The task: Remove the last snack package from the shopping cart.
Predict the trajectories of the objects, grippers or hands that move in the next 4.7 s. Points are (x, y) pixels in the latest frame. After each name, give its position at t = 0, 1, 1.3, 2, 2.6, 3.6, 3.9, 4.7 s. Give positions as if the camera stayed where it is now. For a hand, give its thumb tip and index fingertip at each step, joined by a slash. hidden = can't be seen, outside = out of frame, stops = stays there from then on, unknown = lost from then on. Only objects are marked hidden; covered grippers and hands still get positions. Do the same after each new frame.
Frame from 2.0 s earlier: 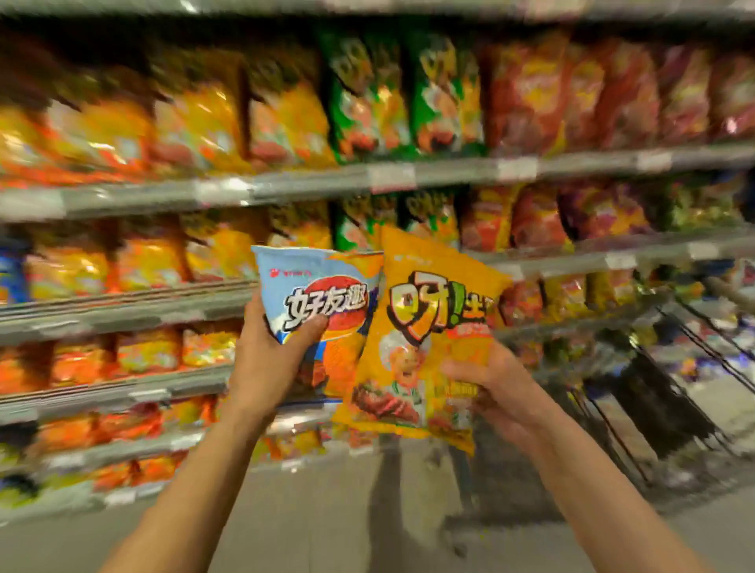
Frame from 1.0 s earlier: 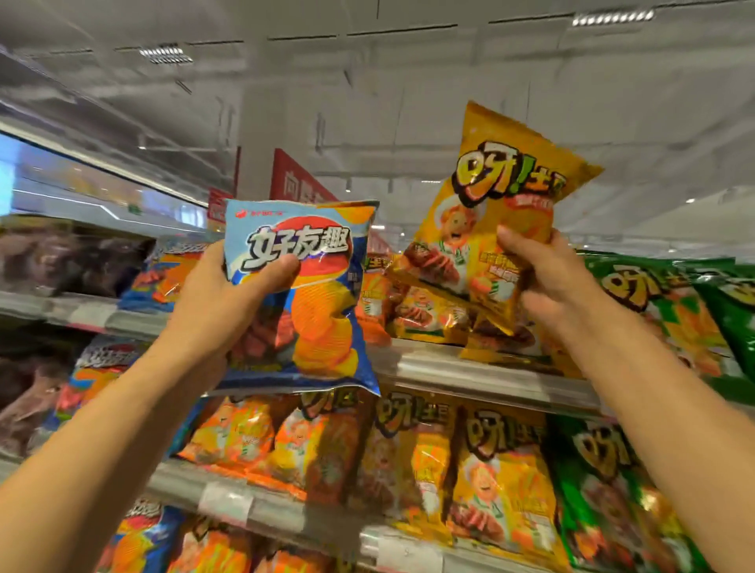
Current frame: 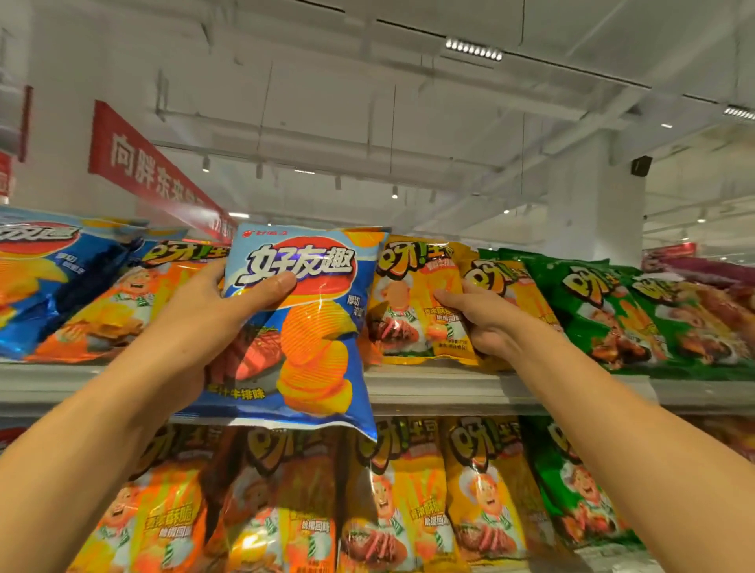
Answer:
yellow potato snack bag: (419, 301) (405, 313) (408, 309) hidden hidden hidden hidden hidden
blue potato chip bag: (295, 328) (314, 320) (315, 312) outside outside outside outside outside
left hand: (295, 271)/(279, 266) (308, 265)/(301, 271) (305, 259)/(294, 257) outside outside outside outside outside
right hand: (431, 296)/(426, 288) (396, 304)/(403, 265) (388, 294)/(395, 251) outside outside outside outside outside

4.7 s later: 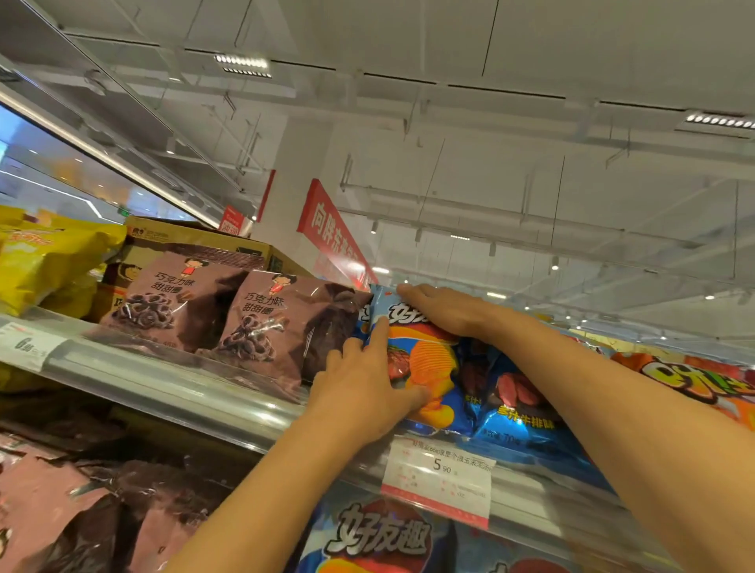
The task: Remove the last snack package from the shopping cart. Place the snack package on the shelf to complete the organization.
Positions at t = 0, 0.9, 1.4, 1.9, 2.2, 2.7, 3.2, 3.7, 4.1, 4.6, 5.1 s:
blue potato chip bag: (415, 360) (389, 361) (399, 358) (399, 358) (399, 358) (399, 358) hidden hidden hidden hidden hidden
left hand: (435, 385)/(383, 311) (485, 463)/(459, 385) (495, 437)/(483, 380) (573, 509)/(538, 441) (642, 527)/(593, 441) outside outside outside outside outside outside
right hand: (398, 286)/(405, 289) (394, 320)/(393, 299) (579, 337)/(563, 310) (560, 415)/(548, 359) (708, 479)/(686, 401) outside outside outside outside outside outside

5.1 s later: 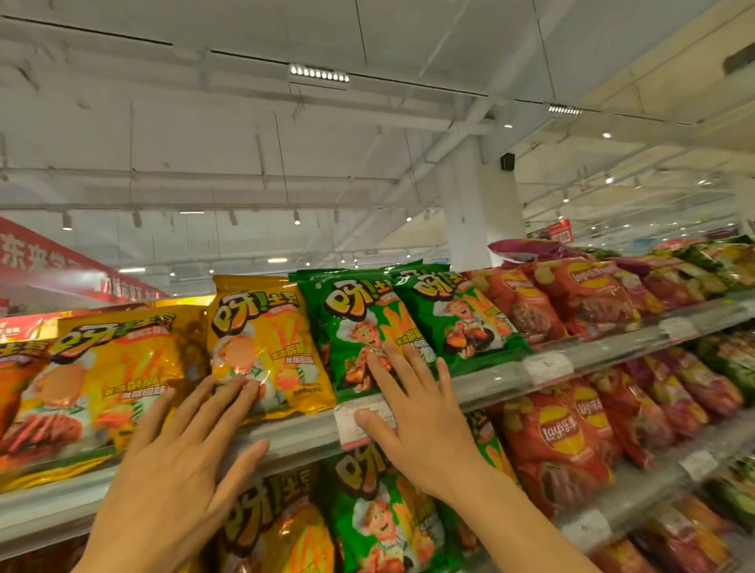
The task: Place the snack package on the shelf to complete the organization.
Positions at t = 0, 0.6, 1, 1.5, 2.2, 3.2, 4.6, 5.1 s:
left hand: (258, 446)/(246, 390) (283, 475)/(258, 407) outside/(364, 563) outside (376, 536)/(344, 473) outside outside outside
right hand: (363, 410)/(371, 348) (378, 476)/(381, 412) (436, 545)/(448, 484) (443, 551)/(451, 490) (412, 525)/(420, 470) (364, 544)/(360, 485) outside outside

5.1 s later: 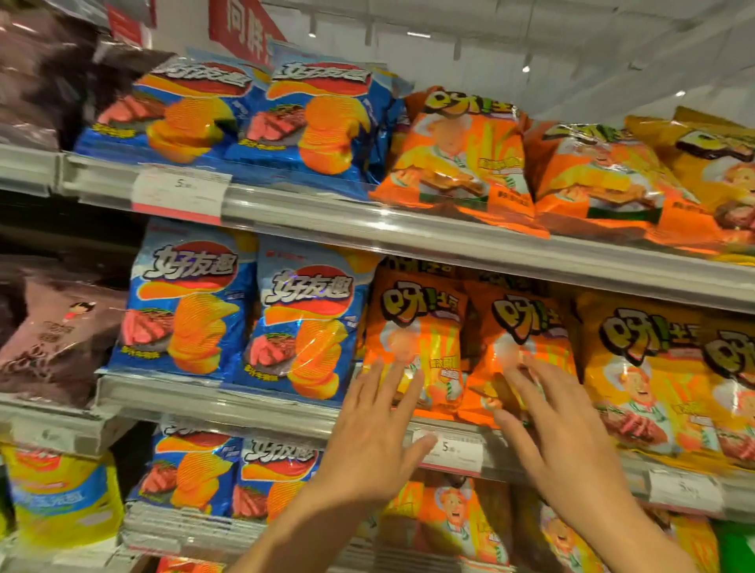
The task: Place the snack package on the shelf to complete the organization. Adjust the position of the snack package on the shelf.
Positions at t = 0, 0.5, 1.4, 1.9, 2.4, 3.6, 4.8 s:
left hand: (437, 425)/(424, 357) (443, 436)/(422, 371) (350, 560)/(357, 500) outside/(307, 527) (304, 552)/(283, 490) outside/(274, 523) outside/(570, 572)
right hand: (501, 409)/(507, 373) (474, 398)/(475, 372) (383, 456)/(376, 432) (381, 561)/(367, 502) (312, 500)/(296, 446) (354, 547)/(361, 462) (598, 528)/(587, 482)

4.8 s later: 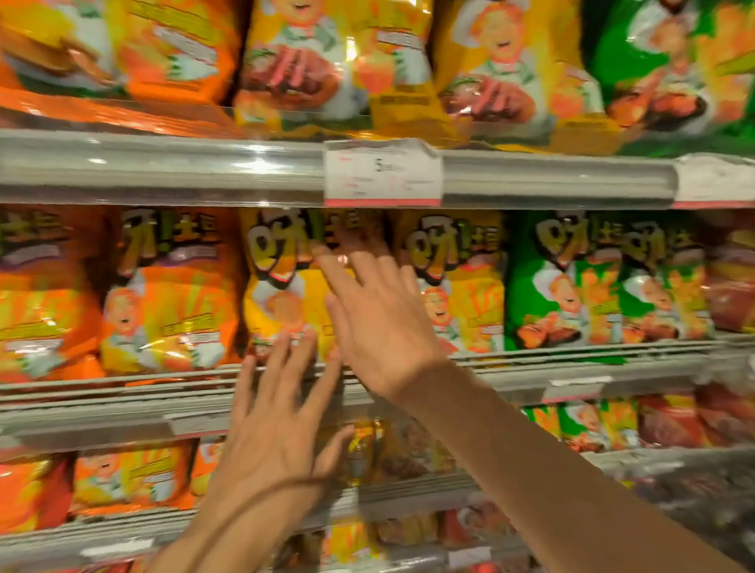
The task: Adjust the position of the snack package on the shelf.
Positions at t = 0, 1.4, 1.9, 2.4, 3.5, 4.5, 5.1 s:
left hand: (349, 426)/(325, 365) (304, 565)/(291, 489) unknown
right hand: (331, 294)/(317, 240) (433, 536)/(438, 467) unknown

